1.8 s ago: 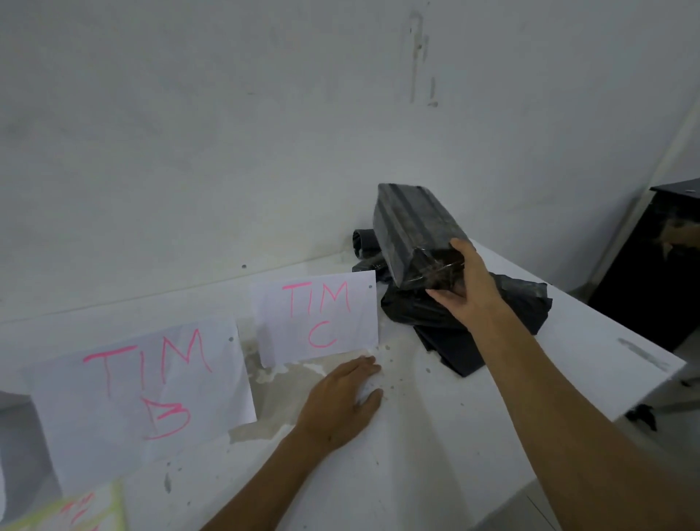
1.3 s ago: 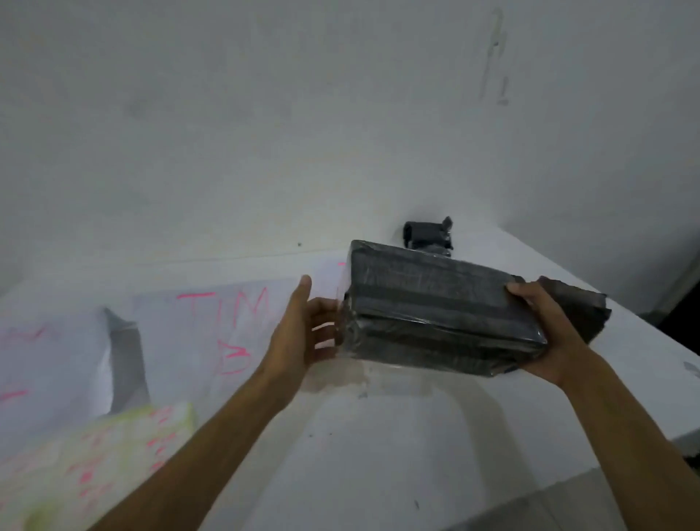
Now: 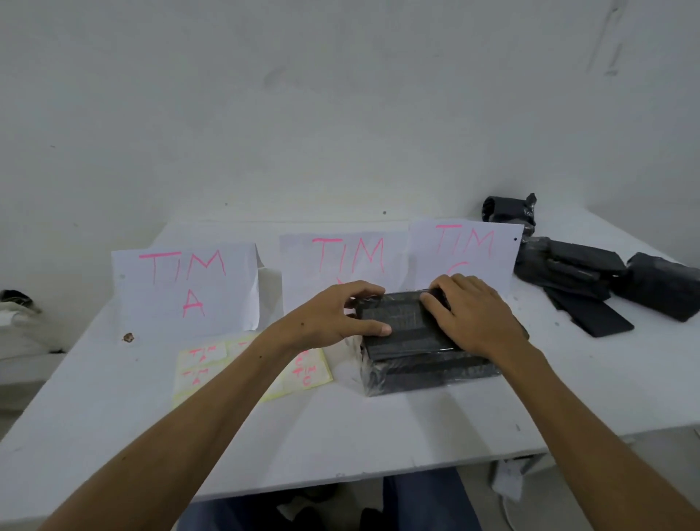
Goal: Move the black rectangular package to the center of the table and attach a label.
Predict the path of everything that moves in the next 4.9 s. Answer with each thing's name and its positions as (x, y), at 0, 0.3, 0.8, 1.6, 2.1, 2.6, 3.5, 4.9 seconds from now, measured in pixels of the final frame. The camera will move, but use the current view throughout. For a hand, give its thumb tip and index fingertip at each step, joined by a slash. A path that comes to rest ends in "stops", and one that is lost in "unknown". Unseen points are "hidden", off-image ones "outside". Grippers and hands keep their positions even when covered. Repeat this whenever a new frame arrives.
large black rectangular package: (429, 342) (427, 341) (449, 340) stops
white label with pink writing: (195, 400) (195, 400) (195, 400) (181, 409) (176, 359) (308, 292) (439, 305) (447, 320)
left hand: (387, 328)/(386, 295) (384, 321)/(383, 289) (274, 340)/(280, 341) (200, 393)/(193, 401) (202, 335)/(196, 342) (318, 307)/(303, 292) (420, 300)/(420, 296) (431, 320)/(428, 317)
right hand: (426, 295)/(434, 297) (425, 293)/(434, 296) (356, 303)/(354, 296) (262, 378)/(246, 373) (252, 331)/(246, 345) (318, 285)/(311, 278) (448, 305)/(447, 293) (457, 321)/(458, 310)

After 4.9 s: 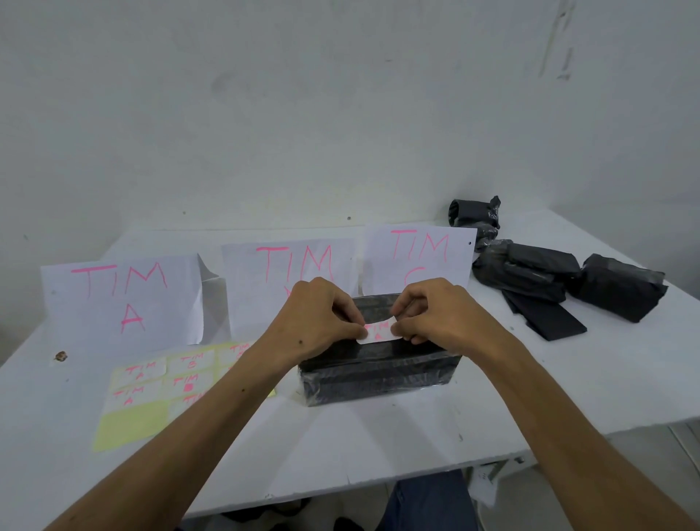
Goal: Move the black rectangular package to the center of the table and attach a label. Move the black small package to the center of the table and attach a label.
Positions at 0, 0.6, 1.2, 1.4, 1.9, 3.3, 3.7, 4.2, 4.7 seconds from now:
large black rectangular package: (378, 353) (378, 353) (378, 353) (378, 353) (378, 353) (378, 350) (384, 351) (438, 245) (450, 165)
white label with pink writing: (378, 331) (379, 330) (377, 332) (377, 331) (378, 333) (383, 335) (383, 335) (434, 213) (452, 137)
left hand: (367, 330)/(364, 327) (365, 331)/(363, 328) (362, 331)/(362, 325) (352, 344)/(377, 328) (357, 373)/(356, 325) (352, 371)/(313, 302) (359, 376)/(321, 307) (418, 261)/(352, 209) (457, 154)/(387, 134)
right hand: (395, 331)/(396, 319) (396, 328)/(397, 319) (395, 331)/(388, 314) (395, 338)/(385, 325) (393, 354)/(393, 311) (427, 321)/(430, 296) (433, 314)/(434, 298) (532, 292)/(499, 298) (502, 282)/(515, 267)

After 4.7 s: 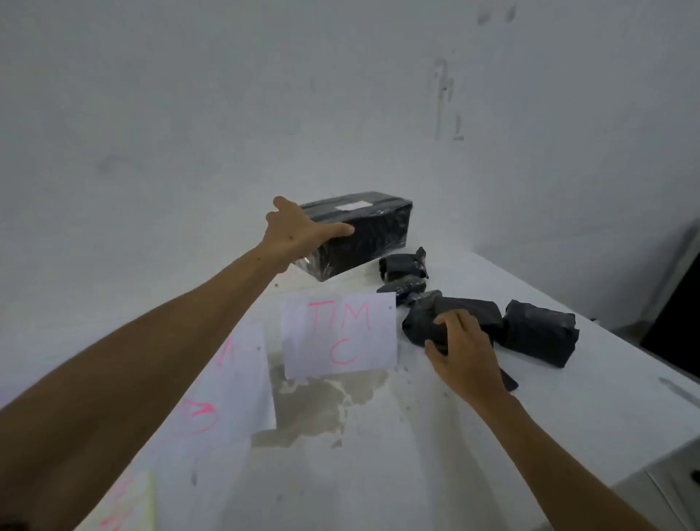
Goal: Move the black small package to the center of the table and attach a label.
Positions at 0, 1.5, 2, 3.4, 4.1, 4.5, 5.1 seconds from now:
large black rectangular package: (355, 233) (342, 269) stops
small black package: (468, 312) (403, 295) (249, 460) outside stops
white label with pink writing: (353, 206) (341, 267) stops
left hand: (355, 225)/(289, 207) (351, 288)/(341, 294) (194, 417)/(227, 460) outside outside outside outside
right hand: (428, 345)/(437, 327) (423, 261)/(417, 270) (260, 424)/(263, 417) outside/(134, 513) outside outside outside

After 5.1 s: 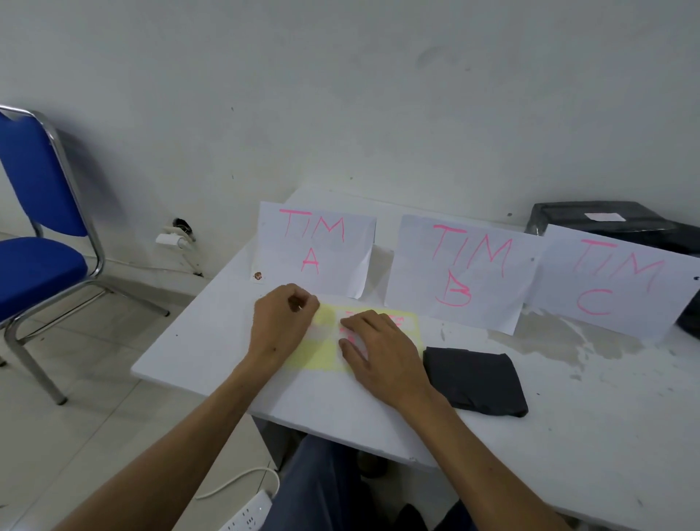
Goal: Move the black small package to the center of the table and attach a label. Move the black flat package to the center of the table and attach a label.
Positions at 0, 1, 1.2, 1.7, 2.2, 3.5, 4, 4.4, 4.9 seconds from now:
small black package: (475, 381) (475, 381) (475, 381) (475, 381) (472, 384) outside outside (694, 283) (682, 289)
white label with pink writing: (306, 307) (460, 316) (480, 343) (465, 370) (467, 372) outside outside hidden hidden
left hand: (311, 300)/(312, 307) (461, 310)/(455, 308) (463, 345)/(465, 337) (455, 365)/(458, 359) (468, 378)/(468, 370) (603, 385)/(591, 340) (628, 382)/(629, 342) (629, 378)/(629, 342) (627, 377)/(629, 341)
right hand: (344, 338)/(344, 323) (478, 310)/(479, 310) (505, 337)/(503, 345) (484, 366)/(496, 380) (485, 372)/(485, 362) outside outside outside outside

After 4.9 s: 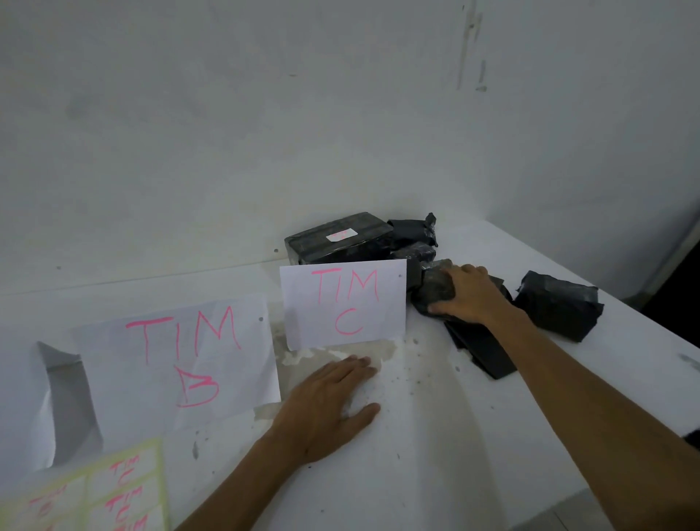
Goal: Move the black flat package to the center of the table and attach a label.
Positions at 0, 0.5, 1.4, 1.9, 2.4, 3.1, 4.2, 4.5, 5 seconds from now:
flat black package: (494, 287) (480, 291) (480, 300) (376, 412) (247, 486) (236, 527) stops
left hand: (377, 400)/(376, 357) (376, 400)/(374, 360) (374, 403)/(370, 367) (359, 394)/(349, 365) (214, 475)/(223, 471) (145, 476)/(139, 481) (64, 526)/(64, 485) outside/(58, 492) outside
right hand: (433, 309)/(447, 276) (462, 307)/(466, 288) (488, 305)/(485, 280) (391, 381)/(390, 377) (284, 454)/(294, 461) (253, 461)/(262, 434) outside outside outside

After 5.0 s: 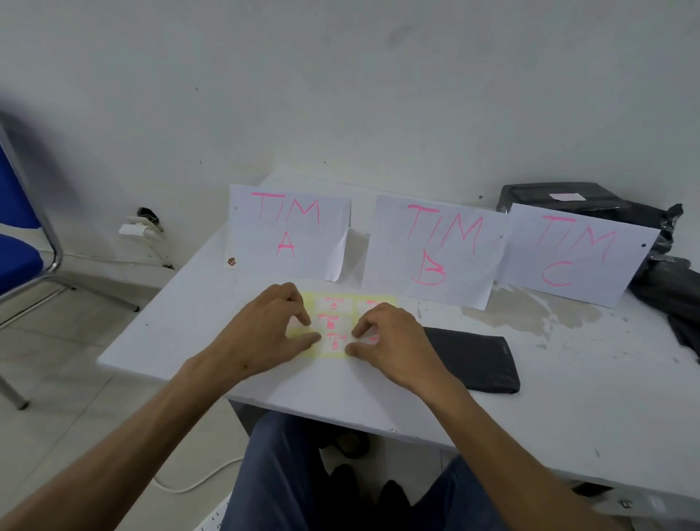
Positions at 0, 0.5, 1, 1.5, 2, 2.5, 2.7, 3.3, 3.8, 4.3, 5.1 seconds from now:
flat black package: (470, 359) (470, 359) (470, 359) (470, 359) (470, 359) (470, 359) (470, 359) (470, 359) (506, 372) (666, 349) (671, 260)
white label with pink writing: (332, 343) (332, 343) (334, 343) (366, 311) (468, 335) (467, 353) (465, 353) (481, 362) (481, 362) (675, 341) (667, 250)
left hand: (319, 333)/(308, 323) (321, 334)/(306, 321) (321, 332)/(321, 333) (351, 303)/(345, 305) (457, 326)/(444, 313) (461, 348)/(452, 341) (459, 348)/(445, 334) (466, 375)/(442, 327) (489, 400)/(492, 336) (612, 365)/(589, 309) (654, 351)/(645, 317)
right hand: (345, 343)/(354, 335) (344, 342)/(355, 334) (344, 344)/(354, 332) (384, 302)/(375, 314) (484, 330)/(479, 326) (469, 350)/(479, 343) (465, 348)/(480, 341) (498, 370)/(490, 337) (519, 357)/(528, 329) outside/(690, 356) (682, 261)/(680, 255)

